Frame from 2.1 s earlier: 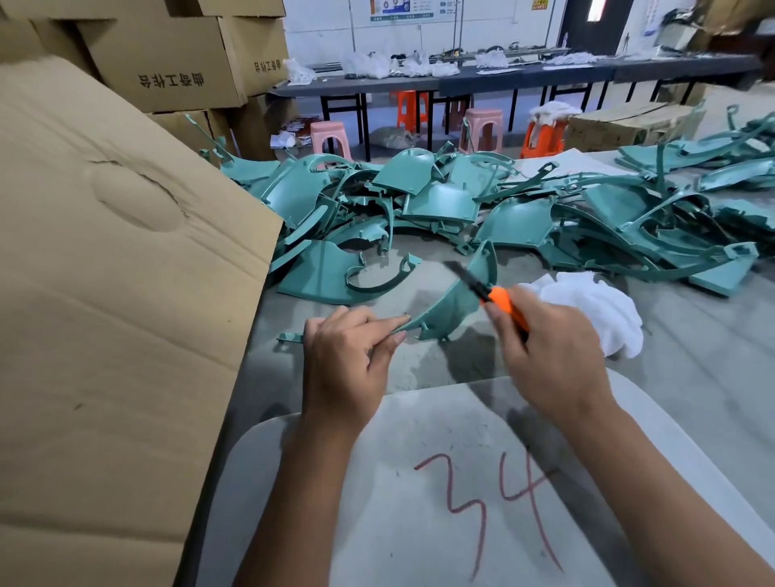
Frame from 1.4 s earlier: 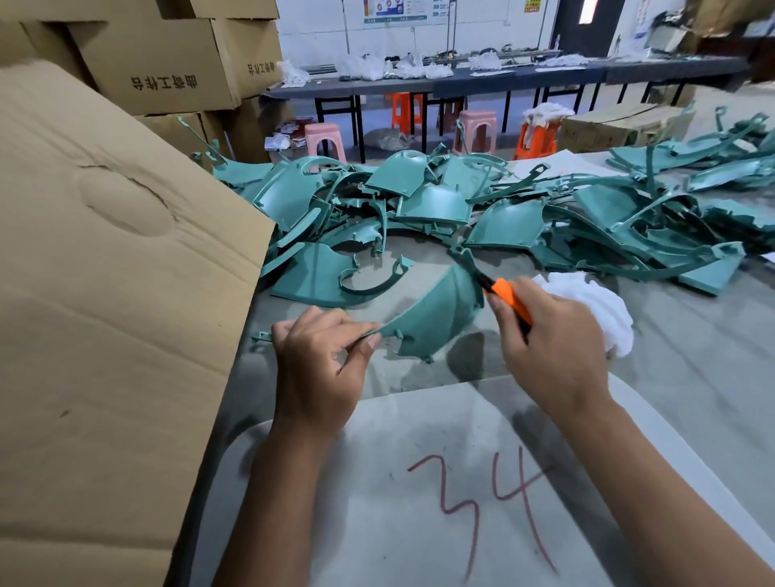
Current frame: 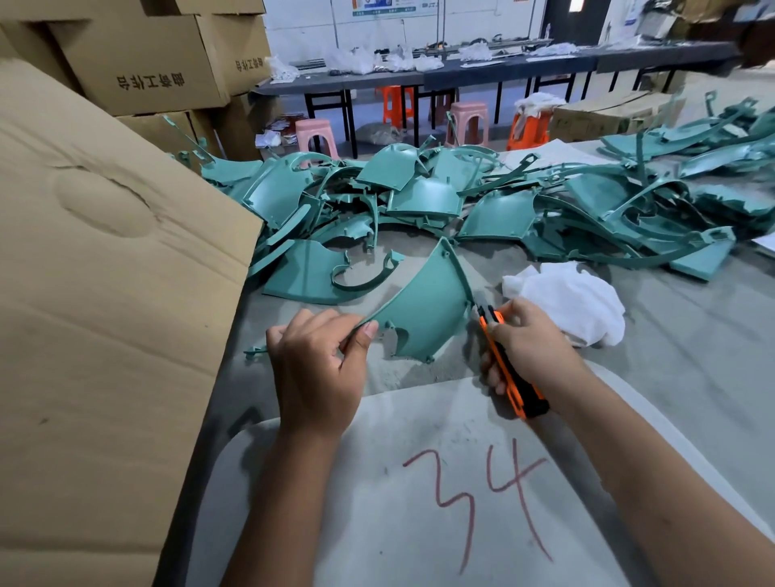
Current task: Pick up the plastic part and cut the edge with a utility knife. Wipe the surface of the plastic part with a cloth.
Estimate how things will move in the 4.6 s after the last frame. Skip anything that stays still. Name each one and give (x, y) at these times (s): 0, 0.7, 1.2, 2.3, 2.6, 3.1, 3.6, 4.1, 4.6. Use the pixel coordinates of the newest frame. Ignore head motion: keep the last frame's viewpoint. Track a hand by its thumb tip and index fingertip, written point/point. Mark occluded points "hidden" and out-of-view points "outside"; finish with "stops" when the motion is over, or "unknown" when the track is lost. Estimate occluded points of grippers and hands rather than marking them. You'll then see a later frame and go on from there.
teal plastic part with curved arm: (424, 305) (383, 274) (381, 273) (405, 253) (424, 251) (442, 268) (425, 288) (485, 218) (401, 251)
orange utility knife: (506, 361) (517, 282) (505, 289) (469, 345) stops
white cloth: (572, 303) (572, 303) (572, 303) (511, 289) (509, 281) (522, 290) (516, 286) (557, 280) (451, 330)
left hand: (365, 321)/(365, 334) (287, 283)/(309, 326) (283, 285)/(308, 325) (323, 291)/(338, 311) (346, 294)/(360, 312) (403, 305)/(392, 328) (386, 309)/(365, 340) (377, 297)/(341, 273) (400, 304)/(410, 323)
right hand: (494, 324)/(493, 322) (519, 283)/(512, 281) (503, 292)/(496, 296) (509, 285)/(518, 278) (499, 286)/(480, 276) (493, 277)/(484, 309) (488, 282)/(488, 302) (517, 282)/(525, 291) (448, 330)/(454, 356)

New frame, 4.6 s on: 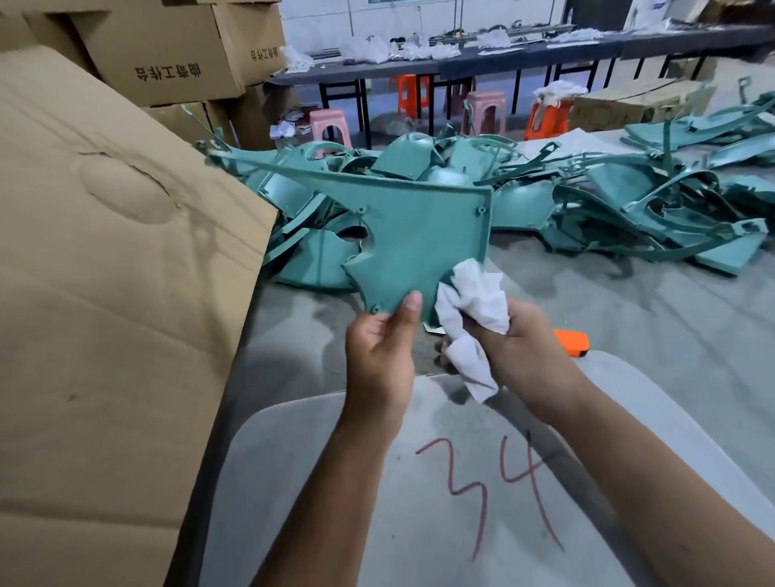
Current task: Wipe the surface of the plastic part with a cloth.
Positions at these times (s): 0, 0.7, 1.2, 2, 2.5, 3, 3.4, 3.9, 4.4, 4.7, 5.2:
teal plastic part with curved arm: (418, 240) (415, 246) (411, 258) (446, 280) (425, 283) (464, 275) (440, 292) (448, 303) (418, 263) (419, 283) (403, 330)
white cloth: (470, 317) (479, 289) (563, 267) (516, 289) (475, 309) (525, 290) (512, 294) (536, 287) (471, 305) (504, 299) (567, 274)
left hand: (416, 293)/(425, 312) (428, 301)/(437, 302) (407, 296)/(416, 292) (437, 316)/(442, 302) (402, 312)/(410, 291) (493, 329)/(480, 285) (436, 327)/(442, 290) (435, 328)/(438, 301) (427, 299)/(423, 272) (426, 316)/(428, 284) (387, 356)/(392, 308)
right hand: (464, 320)/(469, 346) (453, 322)/(458, 342) (540, 296)/(551, 251) (509, 276)/(505, 292) (472, 305)/(470, 307) (533, 267)/(510, 306) (523, 271)/(519, 319) (539, 273)/(516, 289) (465, 303)/(456, 300) (504, 278)/(475, 287) (566, 256)/(557, 278)

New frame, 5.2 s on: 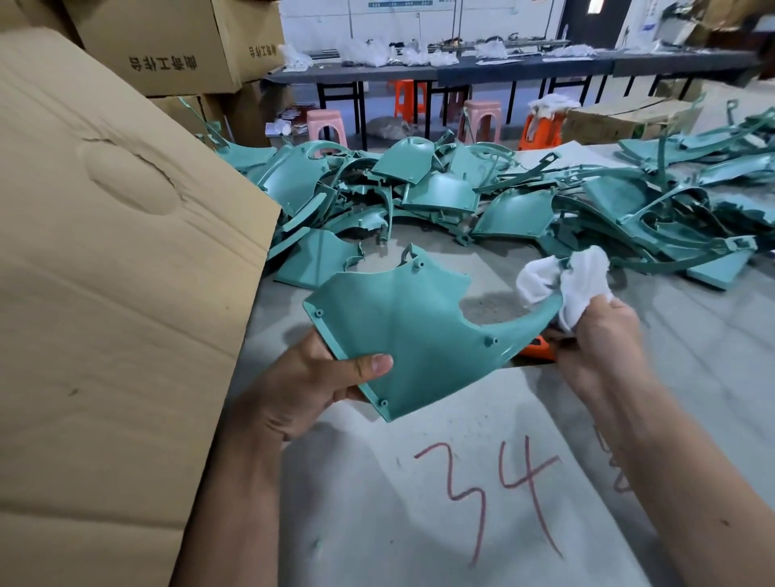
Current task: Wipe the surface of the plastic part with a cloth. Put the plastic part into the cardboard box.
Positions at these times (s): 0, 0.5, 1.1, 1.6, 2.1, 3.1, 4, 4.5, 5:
teal plastic part with curved arm: (406, 333) (452, 305) (498, 303) (471, 279) (481, 292) (465, 290) (429, 314) (387, 308) (365, 308)
white cloth: (569, 283) (519, 290) (556, 284) (587, 286) (611, 276) (508, 299) (510, 310) (456, 332) (508, 293)
left hand: (391, 359)/(396, 311) (428, 323)/(439, 338) (453, 335)/(469, 279) (418, 323)/(434, 280) (438, 323)/(421, 337) (453, 324)/(445, 350) (414, 316)/(409, 293) (361, 301)/(366, 287) (328, 312)/(342, 307)
right hand: (567, 265)/(558, 287) (506, 279)/(505, 264) (540, 273)/(538, 286) (588, 282)/(585, 304) (593, 273)/(606, 283) (490, 298)/(490, 302) (494, 296)/(500, 350) (445, 312)/(450, 341) (502, 289)/(534, 272)

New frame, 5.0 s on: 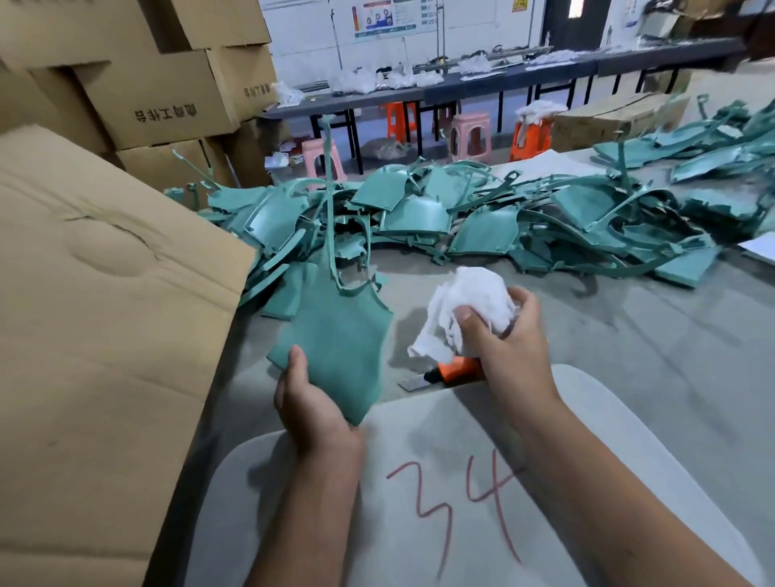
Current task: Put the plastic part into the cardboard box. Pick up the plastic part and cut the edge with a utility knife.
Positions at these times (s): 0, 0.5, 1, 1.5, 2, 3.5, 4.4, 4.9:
teal plastic part with curved arm: (337, 336) (353, 163) hidden hidden outside hidden hidden hidden
orange utility knife: (460, 369) (460, 369) (460, 369) (460, 369) (460, 369) (472, 323) (434, 377) (438, 379)
white cloth: (465, 312) (560, 299) stops
teal plastic part with curved arm: (288, 293) hidden hidden hidden hidden (336, 315) (362, 333) (367, 328)
left hand: (300, 345)/(315, 337) (340, 169)/(316, 168) unknown
right hand: (462, 308)/(495, 288) (440, 294)/(445, 257) outside outside (220, 272)/(224, 285) (462, 322)/(477, 322) (428, 335)/(422, 358) (432, 336)/(422, 330)

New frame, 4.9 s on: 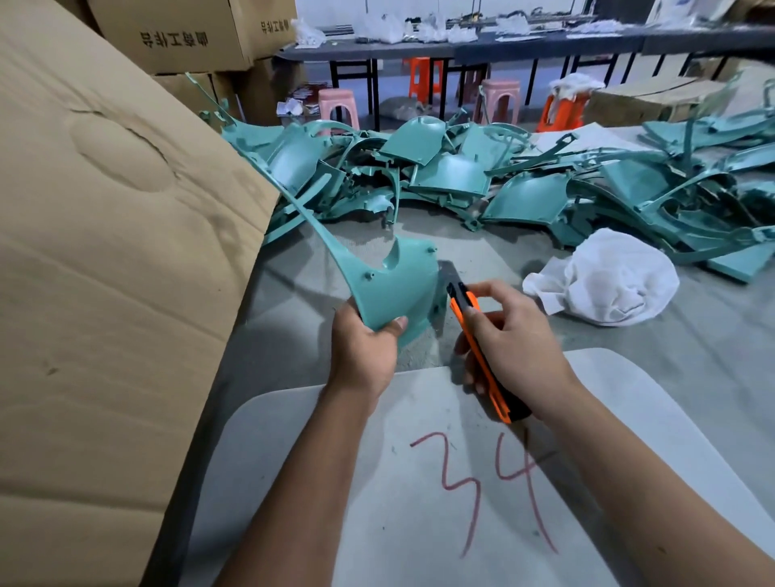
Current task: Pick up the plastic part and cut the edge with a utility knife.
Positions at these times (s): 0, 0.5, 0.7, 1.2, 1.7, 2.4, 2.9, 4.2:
orange utility knife: (481, 349) (493, 344) (495, 335) (489, 342) (490, 350) (492, 312) (497, 281) (477, 311)
teal plastic part with curved arm: (397, 288) (405, 288) (411, 291) (405, 286) (391, 283) (363, 268) (377, 275) (377, 279)
left hand: (402, 317)/(390, 295) (405, 317)/(393, 295) (408, 321)/(403, 303) (405, 317)/(389, 299) (399, 311)/(389, 294) (343, 277)/(340, 254) (354, 281)/(357, 262) (358, 290)/(367, 273)
right hand: (471, 304)/(460, 296) (483, 302)/(469, 293) (481, 285)/(469, 274) (476, 301)/(463, 295) (483, 310)/(471, 306) (467, 316)/(464, 314) (485, 277)/(495, 301) (456, 308)/(470, 328)

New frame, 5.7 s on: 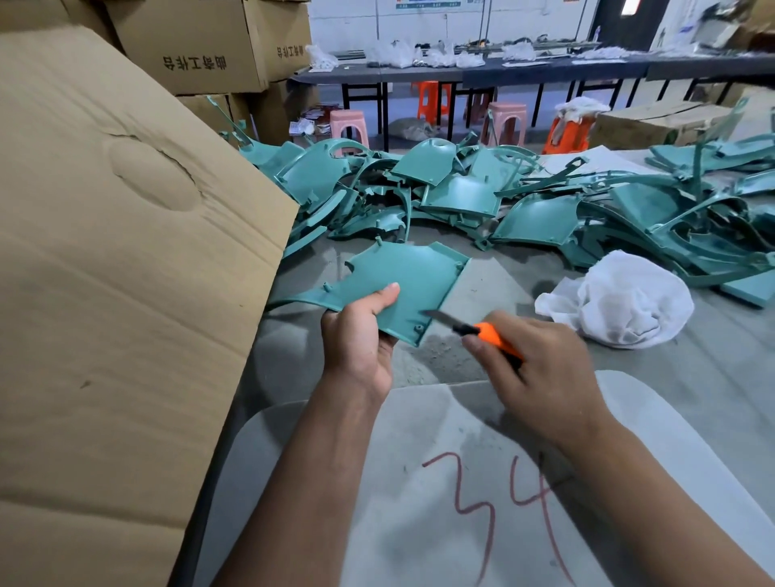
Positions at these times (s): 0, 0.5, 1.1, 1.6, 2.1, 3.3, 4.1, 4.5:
orange utility knife: (494, 336) (495, 332) (527, 317) (523, 316) (524, 314) (510, 310) (502, 308) (481, 323)
teal plastic part with curved arm: (397, 284) (400, 294) (401, 307) (397, 304) (403, 303) (435, 290) (455, 285) (453, 282)
left hand: (399, 294)/(389, 279) (401, 304)/(389, 286) (399, 313)/(386, 292) (394, 311)/(380, 288) (402, 311)/(385, 287) (428, 300)/(431, 323) (443, 310)/(442, 332) (438, 314)/(435, 338)
right hand: (468, 333)/(500, 357) (469, 329)/(502, 355) (509, 306)/(539, 340) (507, 307)/(535, 339) (507, 309)/(534, 338) (493, 304)/(509, 332) (485, 301)/(506, 334) (469, 315)/(490, 340)

